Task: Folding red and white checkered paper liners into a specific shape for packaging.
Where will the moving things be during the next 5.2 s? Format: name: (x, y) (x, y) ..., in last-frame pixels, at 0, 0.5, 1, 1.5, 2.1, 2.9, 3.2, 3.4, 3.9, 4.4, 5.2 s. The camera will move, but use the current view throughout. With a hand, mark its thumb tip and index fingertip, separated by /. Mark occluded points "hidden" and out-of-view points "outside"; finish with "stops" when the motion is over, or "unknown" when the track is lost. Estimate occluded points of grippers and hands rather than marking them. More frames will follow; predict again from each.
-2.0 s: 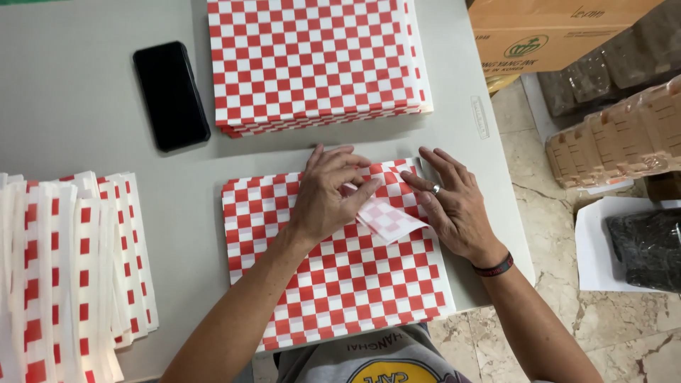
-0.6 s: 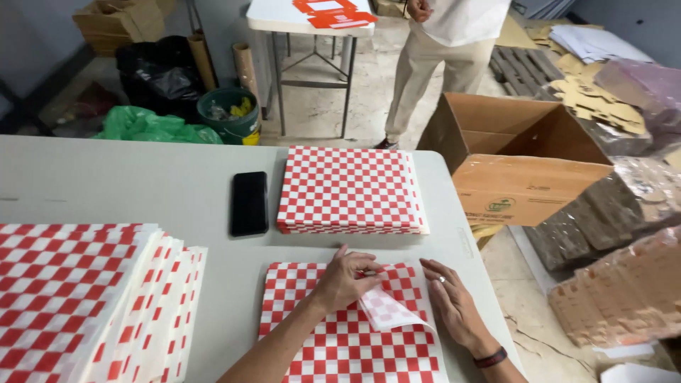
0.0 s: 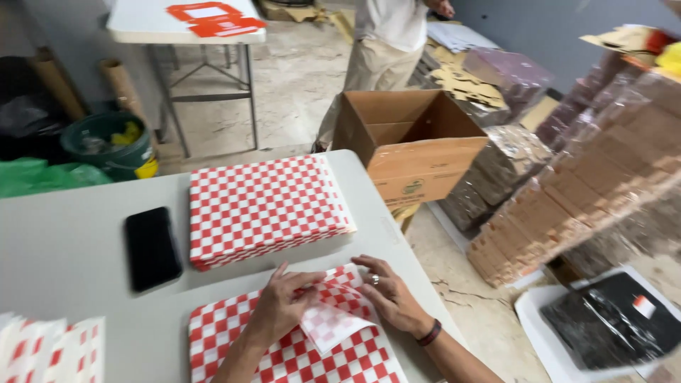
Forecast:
left hand: (318, 293)/(325, 275) (316, 294)/(321, 283) (318, 293)/(316, 286) (316, 298)/(315, 291) (312, 294)/(318, 276) (318, 288)/(323, 266) (335, 297)/(334, 286) (338, 298)/(330, 294) (334, 297)/(340, 284) (312, 282)/(316, 252) (320, 291)/(307, 297)
right hand: (363, 286)/(350, 285) (358, 292)/(357, 296) (361, 291)/(360, 270) (362, 290)/(363, 301) (362, 285)/(365, 299) (350, 296)/(359, 299) (346, 298)/(354, 299) (350, 300)/(353, 297) (352, 297)/(352, 290) (362, 315)/(352, 279) (359, 285)/(345, 268)

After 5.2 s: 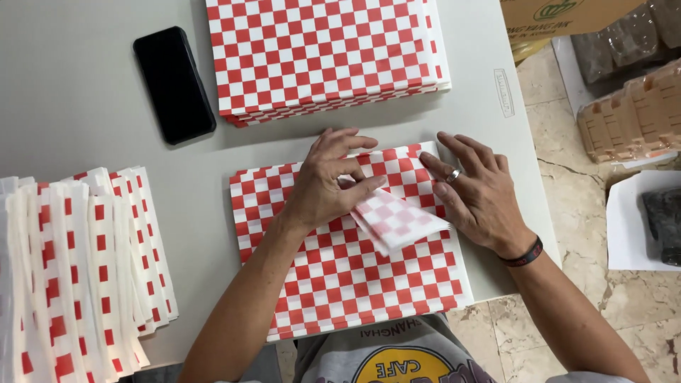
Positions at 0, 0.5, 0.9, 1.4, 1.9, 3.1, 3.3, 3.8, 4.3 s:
left hand: (383, 182)/(365, 186) (374, 170)/(362, 184) (384, 180)/(363, 186) (381, 180)/(366, 186) (382, 182)/(372, 175) (378, 182)/(372, 160) (379, 181)/(372, 172) (372, 176)/(362, 181) (380, 182)/(365, 183)
right hand: (441, 186)/(423, 153) (457, 181)/(440, 143) (431, 191)/(413, 155) (455, 178)/(430, 146) (452, 185)/(433, 140) (458, 186)/(440, 135) (460, 184)/(441, 134) (459, 184)/(435, 141) (445, 185)/(421, 157)

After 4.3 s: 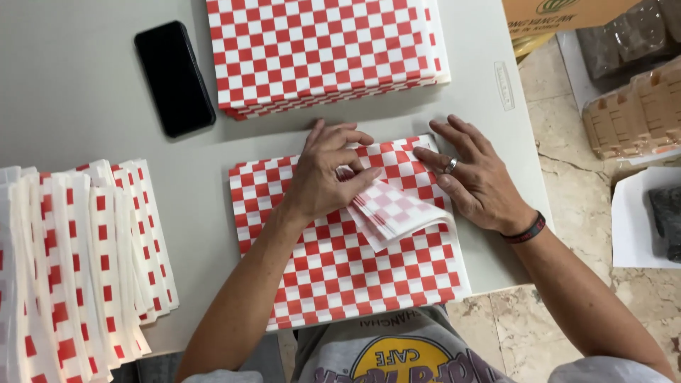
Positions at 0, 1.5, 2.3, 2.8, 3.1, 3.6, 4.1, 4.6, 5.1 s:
left hand: (377, 175)/(362, 177) (378, 166)/(358, 180) (380, 166)/(360, 180) (377, 174)/(369, 146) (371, 159)/(361, 181) (377, 177)/(369, 155) (382, 169)/(362, 180) (381, 176)/(364, 166) (380, 171)/(361, 177)
right hand: (441, 178)/(418, 150) (447, 177)/(422, 145) (443, 178)/(421, 147) (451, 176)/(430, 131) (450, 177)/(425, 141) (448, 178)/(428, 131) (439, 183)/(418, 152) (451, 180)/(432, 129) (437, 185)/(417, 150)

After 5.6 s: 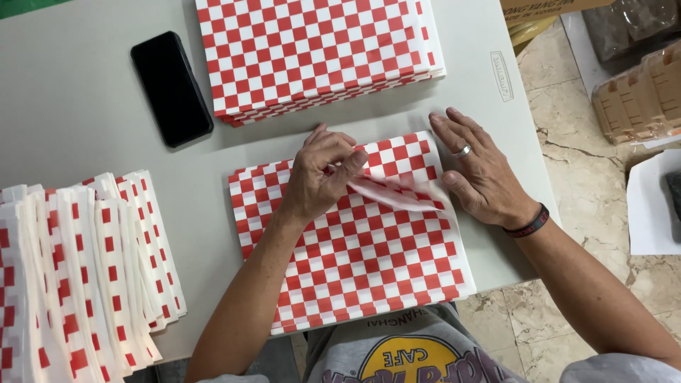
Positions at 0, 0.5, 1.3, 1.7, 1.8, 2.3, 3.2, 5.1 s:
left hand: (368, 158)/(358, 174) (373, 165)/(355, 179) (374, 161)/(355, 177) (372, 166)/(361, 166) (371, 167)/(364, 158) (370, 160)/(364, 170) (365, 157)/(359, 160) (356, 159)/(350, 168)
right hand: (443, 176)/(430, 120) (436, 176)/(415, 148) (439, 174)/(416, 143) (440, 176)/(425, 124) (441, 175)/(428, 121) (446, 176)/(420, 138) (450, 175)/(425, 127) (429, 173)/(406, 154)

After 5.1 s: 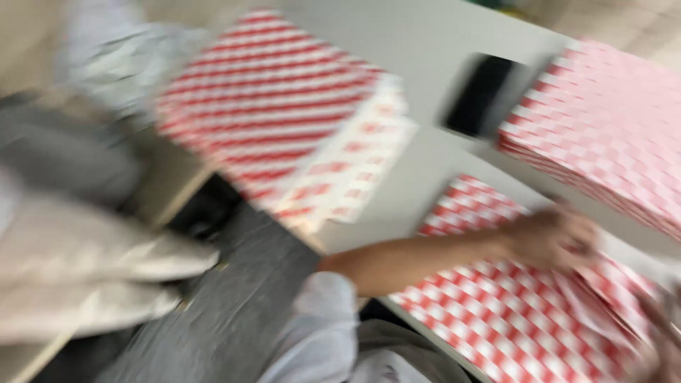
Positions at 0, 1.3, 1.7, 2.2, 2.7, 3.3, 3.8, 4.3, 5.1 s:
red and white checkered paper liners: (521, 298) (512, 303) (508, 305) (515, 306) (511, 307) (509, 304) (508, 305) (517, 303) (515, 305)
left hand: (605, 265)/(582, 265) (622, 281)/(602, 271) (610, 285)/(578, 278) (609, 289)/(613, 265) (610, 288)/(576, 278) (596, 290)/(596, 276) (587, 277)/(599, 281) (610, 272)/(575, 279) (617, 279)/(577, 280)
right hand: (664, 339)/(654, 305) outside (670, 349)/(653, 304) outside (673, 347)/(659, 303) outside outside outside/(667, 308) outside/(669, 307)

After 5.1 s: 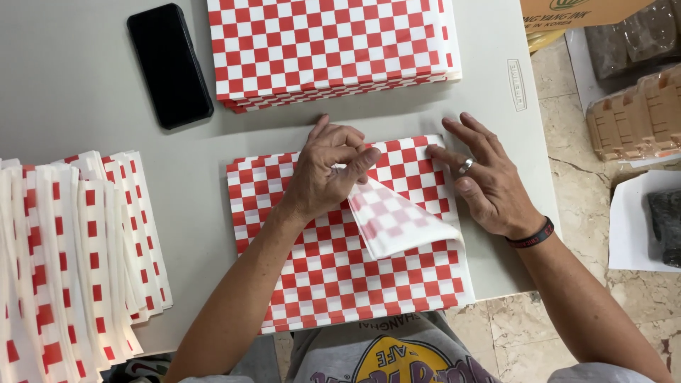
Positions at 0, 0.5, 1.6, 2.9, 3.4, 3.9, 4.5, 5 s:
red and white checkered paper liners: (351, 234) (351, 234) (352, 234) (293, 253) (293, 253) (293, 253) (357, 238) (360, 238)
left hand: (381, 162)/(365, 182) (382, 173)/(377, 156) (390, 164)/(369, 178) (266, 288)/(196, 220) (283, 226)/(279, 167) (367, 153)/(381, 95) (370, 175)/(383, 167) (377, 159)/(383, 190)

